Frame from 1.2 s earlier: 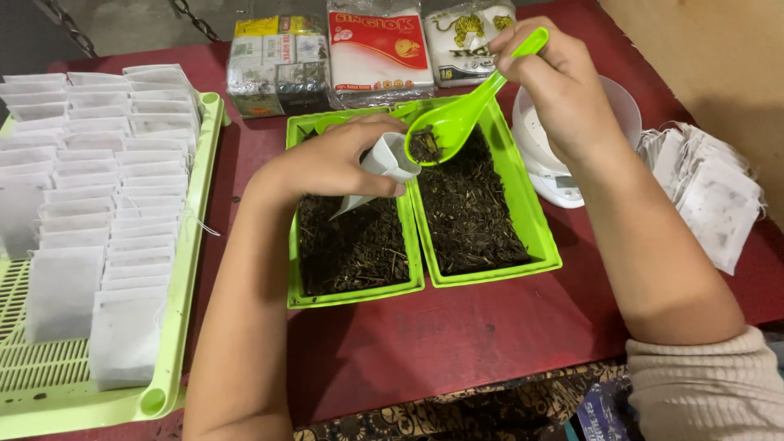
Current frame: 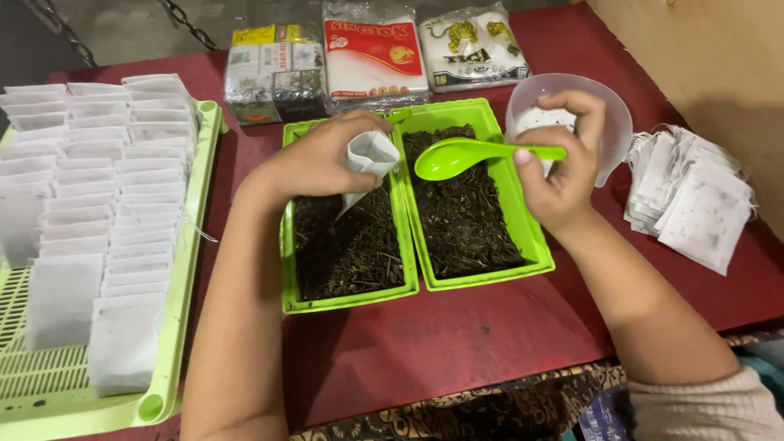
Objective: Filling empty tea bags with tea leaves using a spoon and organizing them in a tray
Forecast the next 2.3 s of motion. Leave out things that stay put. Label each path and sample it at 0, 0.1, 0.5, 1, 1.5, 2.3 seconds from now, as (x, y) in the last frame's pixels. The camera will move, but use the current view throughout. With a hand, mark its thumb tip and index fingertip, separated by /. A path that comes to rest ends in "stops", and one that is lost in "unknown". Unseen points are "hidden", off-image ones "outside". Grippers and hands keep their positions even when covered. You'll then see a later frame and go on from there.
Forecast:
green plastic spoon: (475, 152) (479, 152) (464, 206) stops
right hand: (522, 146)/(523, 145) (522, 146)/(524, 139) (477, 188)/(482, 187) (475, 189)/(479, 190) stops

